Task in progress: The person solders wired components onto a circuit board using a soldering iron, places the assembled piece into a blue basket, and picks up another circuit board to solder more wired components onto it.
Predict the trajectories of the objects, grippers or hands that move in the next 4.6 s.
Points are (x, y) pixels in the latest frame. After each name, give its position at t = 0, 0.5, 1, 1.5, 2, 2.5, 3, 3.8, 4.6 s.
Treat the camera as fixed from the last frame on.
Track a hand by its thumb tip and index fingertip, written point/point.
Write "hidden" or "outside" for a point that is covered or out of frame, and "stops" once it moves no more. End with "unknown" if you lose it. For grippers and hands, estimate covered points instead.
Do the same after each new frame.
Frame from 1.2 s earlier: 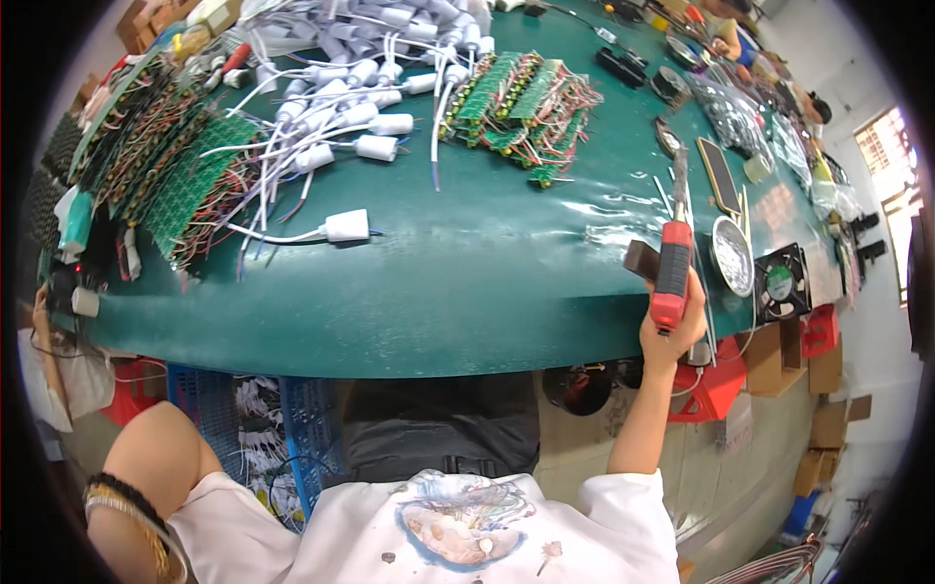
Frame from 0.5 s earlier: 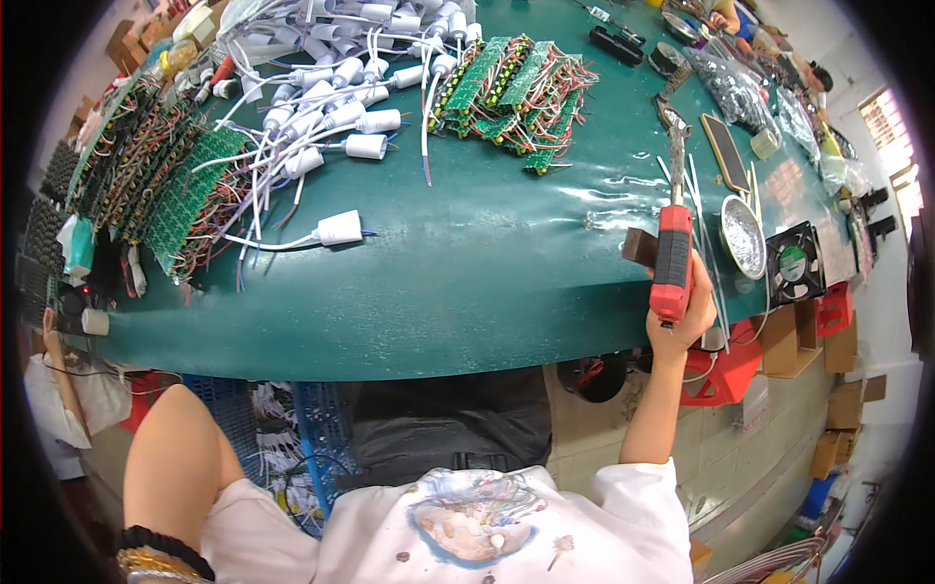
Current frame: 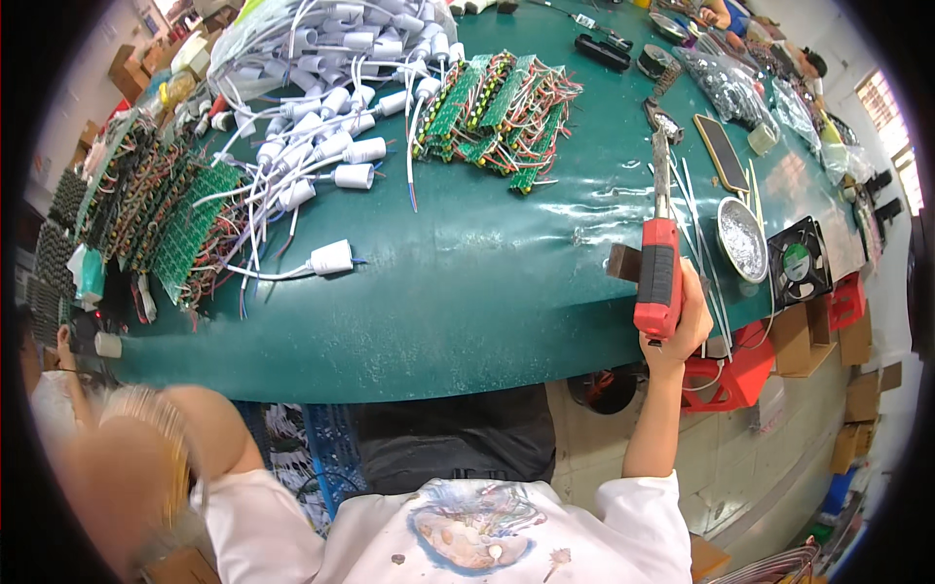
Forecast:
red soldering gun: (659, 257) (645, 255) (647, 253) (648, 253) (647, 253) (649, 254) (660, 254) (642, 278) (595, 291)
green circuit board strip with wires: hidden hidden hidden hidden hidden (536, 89) (557, 84) (507, 315) (536, 308)
left hand: (400, 214)/(451, 86) (496, 112)/(501, 97) (502, 121)/(507, 95) (496, 117)/(498, 100) (497, 111)/(502, 95) (523, 92)/(524, 73) (536, 140)/(556, 87) (516, 396)/(543, 369) (539, 395)/(549, 365)
right hand: (652, 280)/(684, 256) (636, 283)/(670, 256) (640, 281)/(672, 255) (644, 281)/(678, 254) (643, 281)/(676, 255) (645, 279)/(678, 254) (653, 281)/(686, 257) (629, 298)/(661, 267) (607, 313)/(619, 271)

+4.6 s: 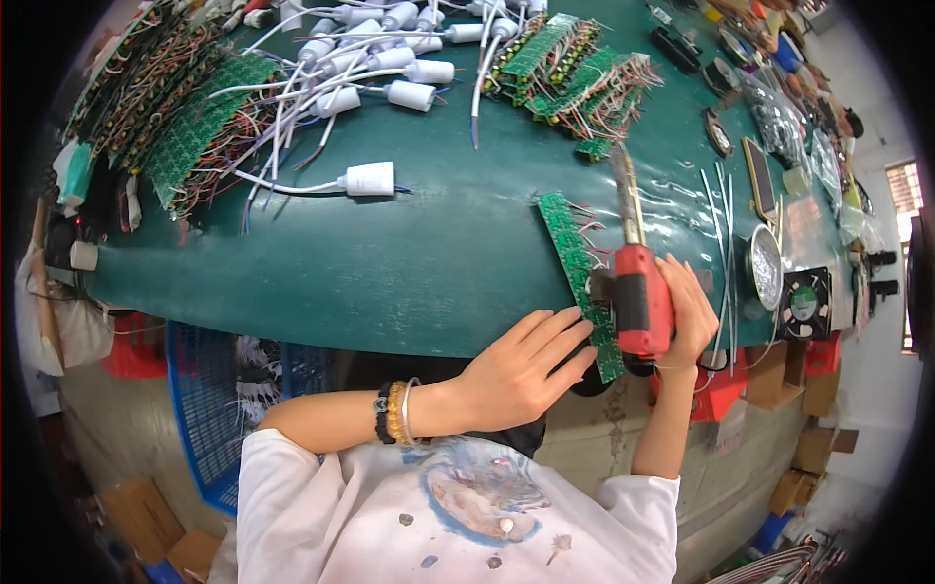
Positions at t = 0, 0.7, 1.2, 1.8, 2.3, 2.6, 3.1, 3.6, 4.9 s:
red soldering gun: (637, 277) (740, 395) (667, 351) (674, 357) (670, 362) (664, 356) (657, 355) (666, 356) (670, 341)
white lamp socket with cable: (368, 180) (454, 197) (514, 203) (507, 223) (507, 231) (509, 228) (515, 227) (516, 230) (505, 231)
left hand: (564, 371)/(585, 342) (457, 210)/(457, 190) (523, 208)/(514, 206) (511, 218)/(509, 214) stops
right hand: (643, 301)/(666, 264) (680, 431)/(673, 417) (617, 397)/(637, 350) (639, 417)/(644, 358) (633, 432)/(638, 361) (634, 430)/(628, 358) (644, 438)/(634, 374) (652, 429)/(637, 369) (649, 408)/(633, 348)

